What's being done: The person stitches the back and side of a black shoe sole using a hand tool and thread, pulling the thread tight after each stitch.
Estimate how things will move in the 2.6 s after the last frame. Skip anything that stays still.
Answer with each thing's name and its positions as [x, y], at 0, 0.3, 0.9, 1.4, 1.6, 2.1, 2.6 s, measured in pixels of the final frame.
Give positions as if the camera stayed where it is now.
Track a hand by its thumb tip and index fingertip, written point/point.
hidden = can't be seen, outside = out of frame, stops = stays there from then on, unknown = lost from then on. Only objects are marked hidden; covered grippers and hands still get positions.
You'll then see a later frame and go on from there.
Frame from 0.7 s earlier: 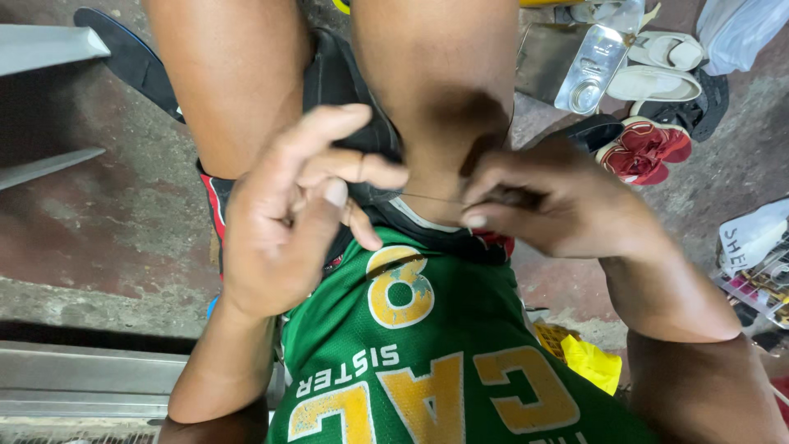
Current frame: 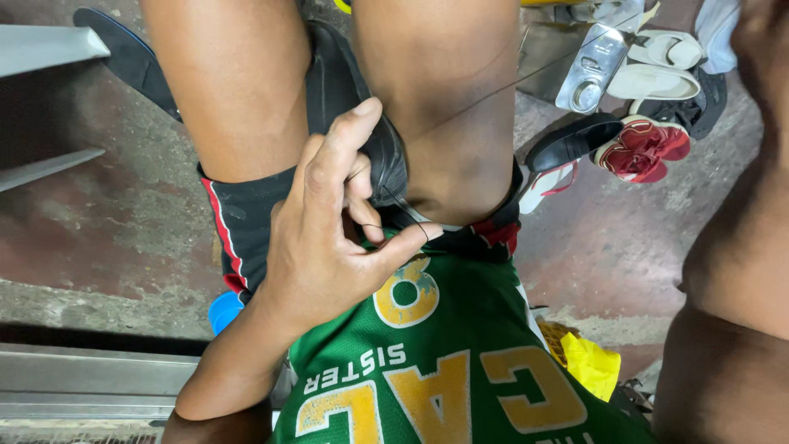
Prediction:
black leather shoe: [351, 111] [351, 111] [381, 146] [379, 130] [378, 130] [372, 131] [367, 143]
stitching awl: [478, 198] [468, 198] [475, 181] [503, 161] [510, 160] [473, 165] [498, 171]
black thread: [432, 128] [430, 140] [479, 106] [515, 99] [518, 97] [490, 94] [469, 112]
left hand: [433, 234]/[363, 103] [434, 234]/[362, 98] [373, 189]/[361, 179] [207, 182]/[199, 229] [236, 188]/[239, 172] [391, 169]/[388, 166] [378, 175]/[373, 171]
right hand: [664, 69]/[652, 46] [498, 192]/[476, 171] [415, 219]/[423, 132] [443, 196]/[456, 132] [445, 189]/[452, 122] [409, 201]/[415, 123] [437, 222]/[452, 112]

